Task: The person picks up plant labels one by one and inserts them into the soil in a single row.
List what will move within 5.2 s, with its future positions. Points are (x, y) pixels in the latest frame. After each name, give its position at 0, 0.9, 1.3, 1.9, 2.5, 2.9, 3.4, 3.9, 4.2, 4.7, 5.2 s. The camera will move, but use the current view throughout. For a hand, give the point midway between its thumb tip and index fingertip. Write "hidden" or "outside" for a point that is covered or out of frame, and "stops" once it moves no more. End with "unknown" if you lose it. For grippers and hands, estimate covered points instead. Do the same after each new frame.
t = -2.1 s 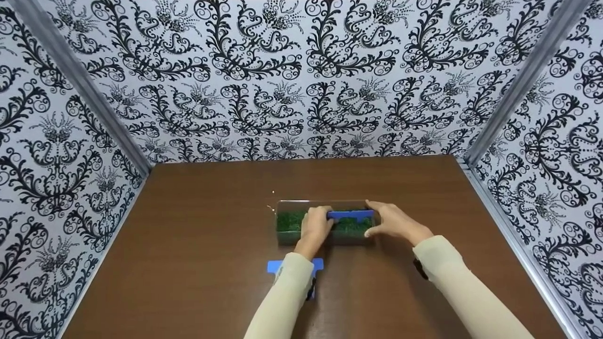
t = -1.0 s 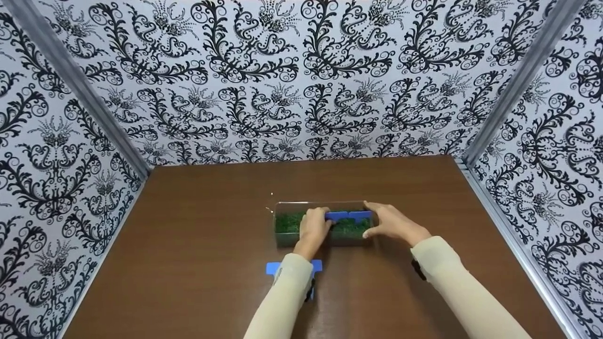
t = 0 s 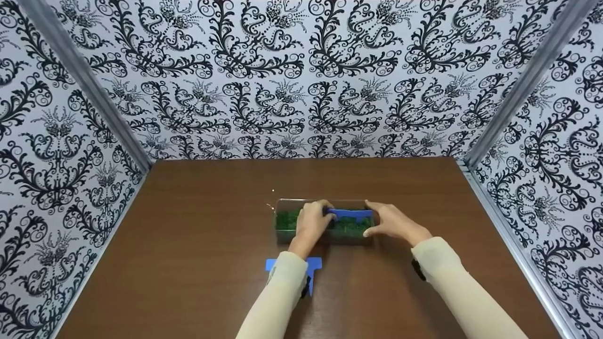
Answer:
left hand: (336, 214) (329, 214) (328, 214) (328, 211) (325, 212) (320, 212) (313, 214) (306, 225) (306, 235) (307, 250) (310, 259)

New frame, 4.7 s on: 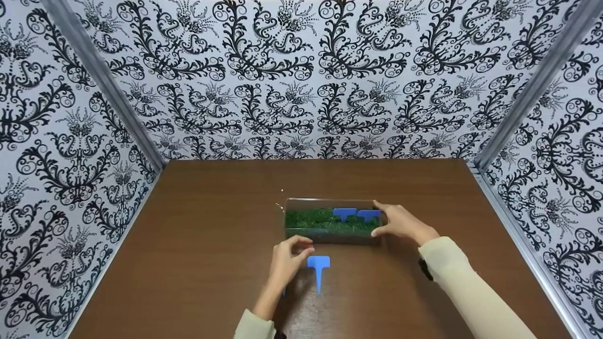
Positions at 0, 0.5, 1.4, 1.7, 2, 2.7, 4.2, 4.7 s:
left hand: (315, 248) (318, 257) (317, 268) (317, 273) (318, 276) (319, 279) (324, 280) (323, 272)

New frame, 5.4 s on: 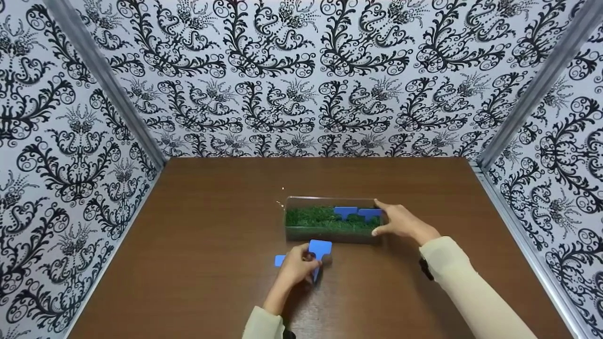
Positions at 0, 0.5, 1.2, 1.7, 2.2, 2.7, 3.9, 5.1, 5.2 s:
blue T-shaped plant label: (319, 253) (317, 247) (316, 240) (315, 235) (314, 230) (314, 226) (311, 218) (313, 214) (313, 212)
left hand: (321, 261) (315, 258) (317, 251) (316, 245) (314, 240) (313, 237) (310, 229) (315, 221) (315, 220)

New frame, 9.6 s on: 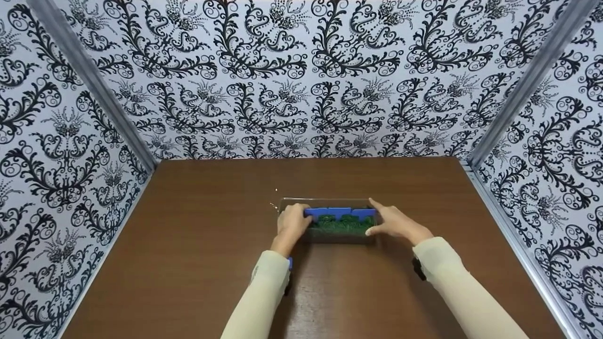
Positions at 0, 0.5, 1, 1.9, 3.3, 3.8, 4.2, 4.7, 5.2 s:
left hand: (314, 215) (314, 216) (314, 216) (313, 217) (304, 214) (302, 209) (298, 206) (293, 206) (289, 205)

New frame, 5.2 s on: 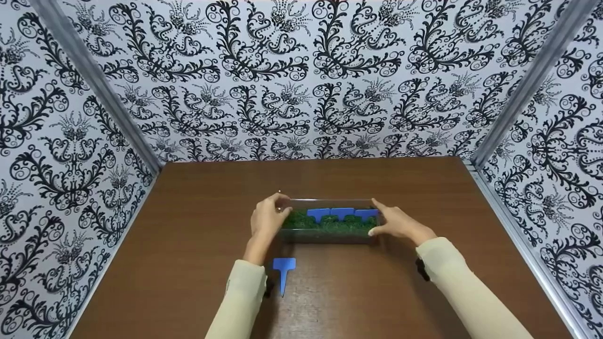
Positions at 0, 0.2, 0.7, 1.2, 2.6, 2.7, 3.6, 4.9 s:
left hand: (292, 206) (290, 206) (285, 209) (281, 214) (281, 237) (281, 239) (280, 255) (281, 271)

